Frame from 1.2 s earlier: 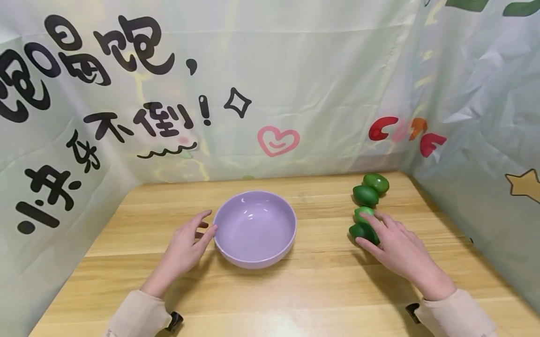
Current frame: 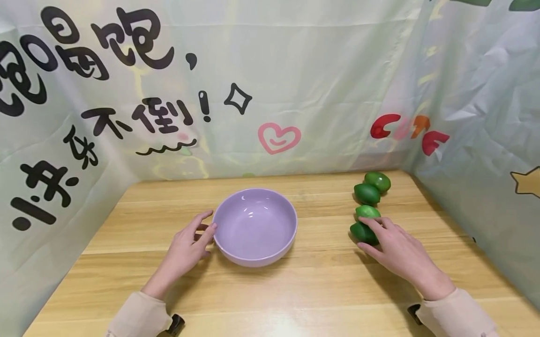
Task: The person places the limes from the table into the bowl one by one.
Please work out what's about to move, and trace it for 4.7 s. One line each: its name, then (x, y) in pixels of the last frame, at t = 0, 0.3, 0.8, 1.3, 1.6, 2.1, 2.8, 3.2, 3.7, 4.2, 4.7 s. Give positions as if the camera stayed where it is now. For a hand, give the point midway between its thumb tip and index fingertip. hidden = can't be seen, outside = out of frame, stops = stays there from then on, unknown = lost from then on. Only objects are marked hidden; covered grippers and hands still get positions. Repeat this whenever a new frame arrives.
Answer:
dark green lime: (364, 233) (364, 233) (364, 233) (364, 233) (362, 235) (359, 235) (354, 234) (350, 228) (343, 222) (338, 216) (327, 211)
right hand: (363, 233) (363, 234) (365, 235) (365, 237) (363, 237) (360, 236) (354, 235) (349, 230) (343, 222) (338, 218) (327, 213)

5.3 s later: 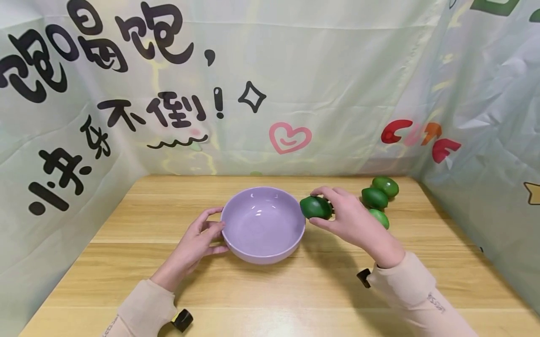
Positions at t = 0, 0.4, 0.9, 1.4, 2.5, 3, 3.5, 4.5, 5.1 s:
dark green lime: (316, 208) (304, 209) (291, 216) (281, 224) (267, 233) (263, 236) (261, 238) (260, 243) (260, 243)
right hand: (316, 210) (303, 211) (291, 219) (280, 228) (266, 237) (263, 240) (261, 241) (262, 235) (273, 220)

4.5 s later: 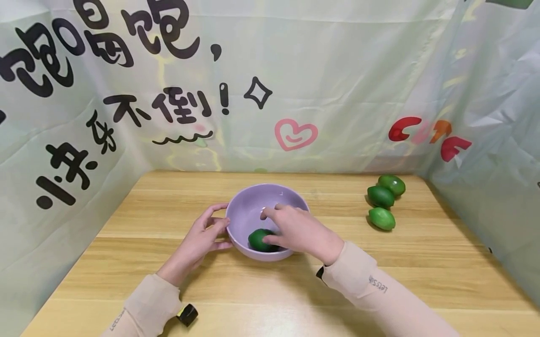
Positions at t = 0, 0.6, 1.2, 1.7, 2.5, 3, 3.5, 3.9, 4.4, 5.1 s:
right hand: (267, 232) (278, 218) (299, 206) (319, 204) (347, 208) (362, 209) (373, 212) (380, 217) stops

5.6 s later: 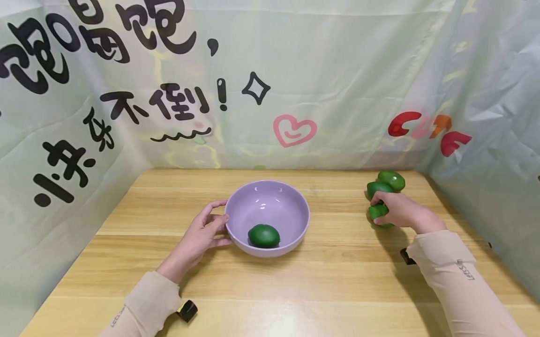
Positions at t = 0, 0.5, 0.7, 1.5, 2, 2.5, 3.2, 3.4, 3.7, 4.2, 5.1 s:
bright green lime: (381, 214) (380, 214) (380, 213) (377, 204) (371, 196) (363, 192) (354, 190) (351, 187) (343, 187) (328, 188) (306, 195)
right hand: (380, 216) (380, 215) (381, 214) (376, 203) (368, 196) (359, 191) (350, 189) (347, 187) (339, 187) (323, 188) (303, 196)

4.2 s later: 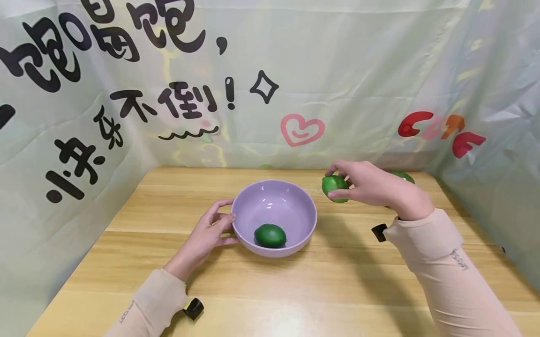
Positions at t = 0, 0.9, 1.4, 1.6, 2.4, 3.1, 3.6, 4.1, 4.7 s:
bright green lime: (337, 188) (315, 196) (307, 201) (304, 204) (295, 214) (291, 221) (289, 224) (289, 226) (289, 229)
right hand: (332, 189) (311, 197) (304, 202) (300, 205) (293, 218) (289, 225) (287, 228) (288, 231) (288, 234)

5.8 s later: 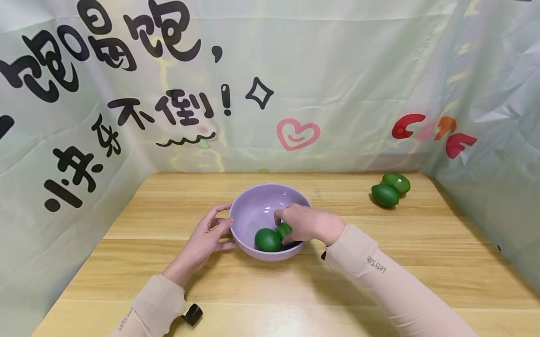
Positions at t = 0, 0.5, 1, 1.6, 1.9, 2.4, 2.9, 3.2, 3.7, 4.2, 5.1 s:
right hand: (285, 238) (287, 233) (289, 225) (303, 211) (312, 206) (328, 204) (345, 198) (359, 193) (378, 194) (386, 195) (384, 197)

